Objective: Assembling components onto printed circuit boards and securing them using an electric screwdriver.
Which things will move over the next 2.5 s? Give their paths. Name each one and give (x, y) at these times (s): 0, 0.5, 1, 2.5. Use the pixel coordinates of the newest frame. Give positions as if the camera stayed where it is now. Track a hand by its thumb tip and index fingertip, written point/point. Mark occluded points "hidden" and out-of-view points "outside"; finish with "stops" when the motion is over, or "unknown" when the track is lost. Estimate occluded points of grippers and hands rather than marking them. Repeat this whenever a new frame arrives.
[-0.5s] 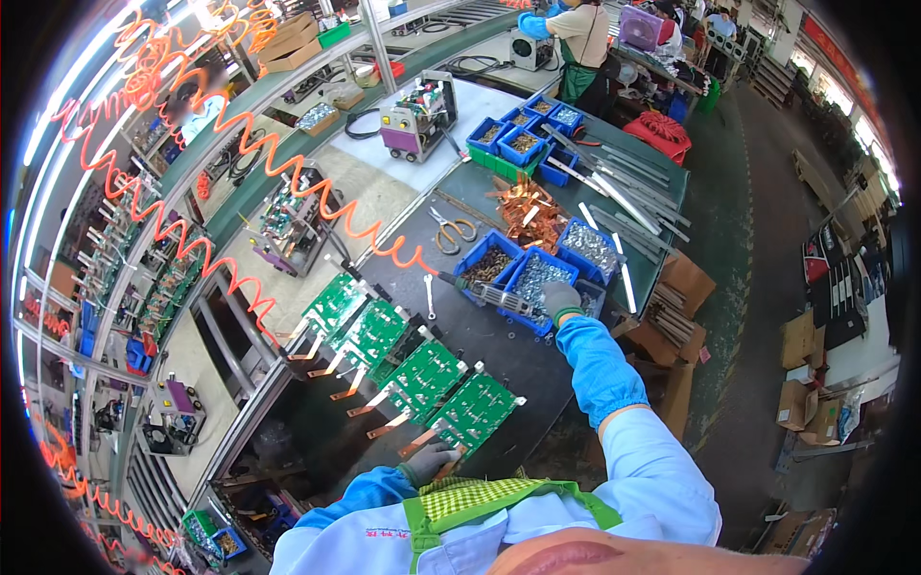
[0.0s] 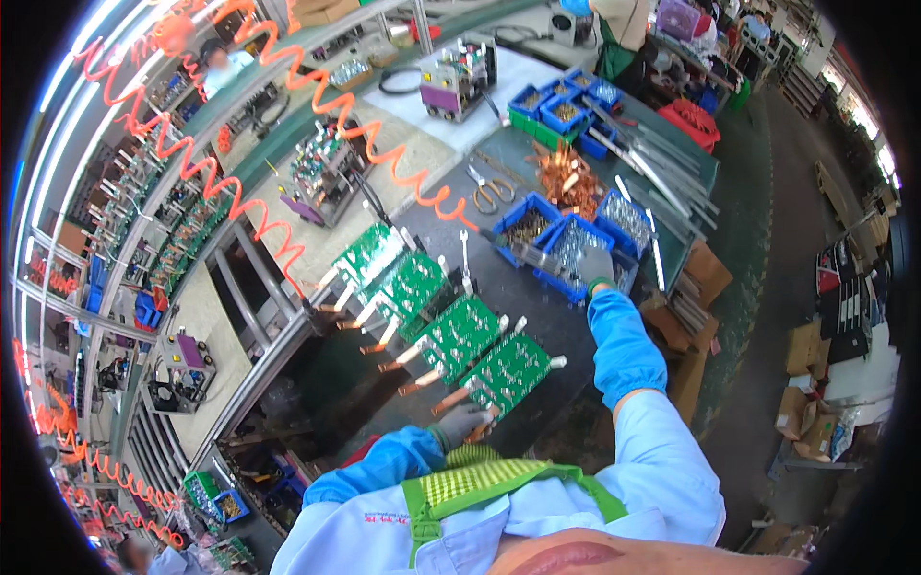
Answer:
left hand: (489, 418)/(492, 419) (490, 407)/(495, 409) (496, 407)/(500, 407) (501, 407)/(504, 404)
right hand: (579, 253)/(580, 253) (504, 396)/(508, 384) (503, 393)/(505, 385) (500, 399)/(510, 396)

